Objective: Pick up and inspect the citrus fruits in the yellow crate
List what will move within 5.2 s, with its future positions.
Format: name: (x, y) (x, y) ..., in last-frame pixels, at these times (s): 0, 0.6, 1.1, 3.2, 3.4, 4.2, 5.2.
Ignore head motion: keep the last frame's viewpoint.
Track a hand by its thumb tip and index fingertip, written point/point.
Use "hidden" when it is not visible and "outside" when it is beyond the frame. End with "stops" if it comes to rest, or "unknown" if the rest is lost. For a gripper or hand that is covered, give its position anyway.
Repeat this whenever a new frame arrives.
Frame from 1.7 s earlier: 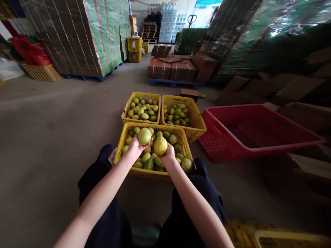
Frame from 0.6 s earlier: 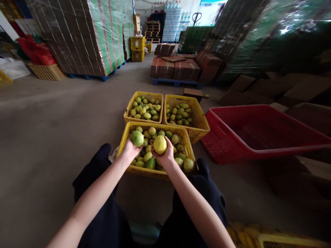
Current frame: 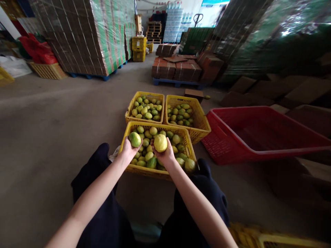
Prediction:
round green citrus: (135, 140) (135, 138) (141, 143) (149, 178) (149, 119) hidden hidden
yellow citrus: (160, 143) (157, 145) (159, 147) (188, 151) (187, 150) (171, 157) hidden
left hand: (129, 135)/(133, 132) (131, 133)/(133, 131) (139, 133)/(142, 134) (154, 171)/(152, 182) (146, 115)/(148, 119) (140, 162)/(139, 160) (136, 161)/(135, 159)
right hand: (165, 138)/(158, 137) (161, 138)/(157, 139) (160, 135)/(157, 139) (192, 143)/(188, 142) (190, 142)/(187, 143) (172, 147)/(172, 151) (185, 143)/(184, 141)

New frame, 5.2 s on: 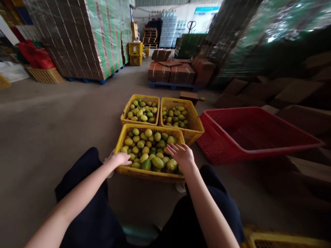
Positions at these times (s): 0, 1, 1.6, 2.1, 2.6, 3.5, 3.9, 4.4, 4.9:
two-tone yellow and green citrus: hidden hidden (174, 148) (181, 148) (174, 148) (157, 148) stops
wrinkled bright yellow citrus: hidden hidden hidden hidden hidden (142, 150) (144, 147) (142, 145) (145, 140)
left hand: (131, 163)/(130, 161) (138, 159)/(134, 156) (149, 142)/(149, 139) (143, 151)/(138, 146) unknown
right hand: (178, 144)/(177, 142) (186, 143)/(181, 136) (177, 140)/(173, 139) (186, 143)/(186, 144) (178, 141)/(179, 142) (153, 145)/(156, 142) (154, 142)/(153, 143) (156, 138)/(154, 143) unknown

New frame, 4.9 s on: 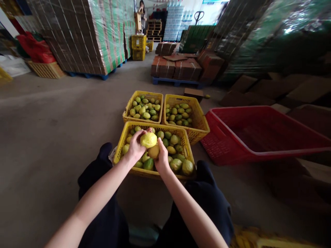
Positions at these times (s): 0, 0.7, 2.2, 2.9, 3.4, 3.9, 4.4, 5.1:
wrinkled bright yellow citrus: (148, 140) (147, 147) (145, 142) (142, 140) (142, 136) (138, 136) (139, 137) (138, 139)
left hand: (143, 130)/(146, 130) (144, 138)/(149, 136) (142, 133)/(146, 134) (139, 130)/(143, 130) (137, 126)/(141, 127) (134, 127)/(141, 128) (136, 127)/(138, 128) (133, 129)/(137, 128)

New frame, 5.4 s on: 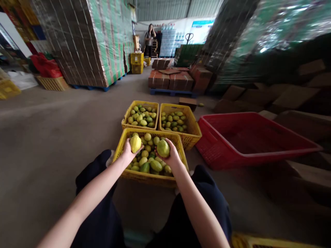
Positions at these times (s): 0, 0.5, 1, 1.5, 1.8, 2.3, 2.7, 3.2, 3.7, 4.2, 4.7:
two-tone yellow and green citrus: (163, 148) (166, 153) (153, 147) (157, 143) (157, 143) (151, 139) (150, 143) (152, 148) (154, 141) (157, 140) (159, 139)
wrinkled bright yellow citrus: (136, 143) (133, 144) (128, 134) (141, 137) (136, 137) (132, 138) (133, 140) (135, 145) (138, 137) (141, 138) (143, 136)
left hand: (132, 138)/(136, 136) (131, 136)/(134, 134) (123, 128)/(127, 126) (137, 133)/(141, 129) (133, 131)/(140, 130) (129, 131)/(134, 128) (134, 130)/(137, 132) (137, 134)/(140, 143) (135, 129)/(140, 127) (135, 129)/(142, 124) (140, 128)/(143, 122)
right hand: (165, 140)/(160, 142) (167, 143)/(164, 146) (152, 140)/(154, 141) (159, 135)/(157, 135) (160, 137)/(154, 137) (154, 131)/(150, 132) (153, 132)/(147, 134) (151, 139)/(146, 141) (158, 133)/(151, 131) (162, 134)/(158, 130) (165, 132)/(161, 129)

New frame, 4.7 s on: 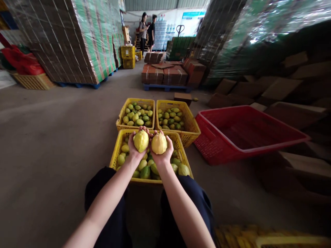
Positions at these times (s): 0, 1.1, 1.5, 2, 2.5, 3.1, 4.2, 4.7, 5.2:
two-tone yellow and green citrus: (159, 143) (158, 143) (153, 139) (144, 141) (137, 143) (136, 145) (136, 140) (132, 138) (117, 139)
wrinkled bright yellow citrus: (141, 141) (141, 140) (143, 144) (134, 145) (147, 141) (151, 147) (157, 142) (154, 144) hidden
left hand: (137, 132)/(139, 124) (137, 132)/(139, 124) (140, 136)/(142, 128) (137, 137)/(146, 133) (131, 138)/(136, 136) (131, 130)/(135, 138) (132, 132)/(135, 127) (127, 134)/(130, 127) (113, 136)/(117, 131)
right hand: (165, 135)/(161, 131) (167, 135)/(159, 131) (156, 134)/(152, 133) (129, 152)/(136, 136) (141, 142)/(149, 133) (150, 143)/(147, 138) (162, 135)/(156, 130) (157, 135)/(152, 132) unknown

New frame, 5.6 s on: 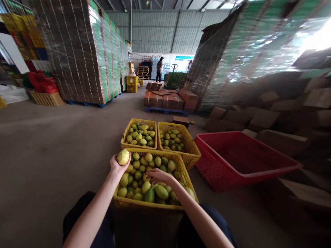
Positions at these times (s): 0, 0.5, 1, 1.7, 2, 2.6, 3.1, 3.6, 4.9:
two-tone yellow and green citrus: (123, 157) (133, 177) (168, 145) hidden hidden hidden hidden hidden hidden
large dark green citrus: (149, 196) (149, 196) (149, 196) (147, 197) (155, 189) (175, 167) (172, 164) (166, 163) (158, 162)
elongated yellow citrus: (146, 187) (146, 187) (146, 187) (146, 187) (146, 187) (146, 187) (146, 175) (155, 164) (144, 163)
left hand: (120, 154)/(122, 148) (132, 171)/(135, 172) (162, 138)/(165, 144) (151, 202)/(145, 198) (150, 180)/(144, 182) (149, 186)/(146, 183) (151, 178)/(145, 170) (161, 169)/(151, 165) (139, 155)/(146, 159)
right hand: (146, 173)/(151, 171) (171, 167)/(169, 168) (181, 164)/(182, 163) (185, 162)/(184, 160) (174, 158)/(173, 158) (172, 159)/(173, 160) (169, 157)/(172, 158) (166, 154)/(163, 158) (152, 162)/(153, 157)

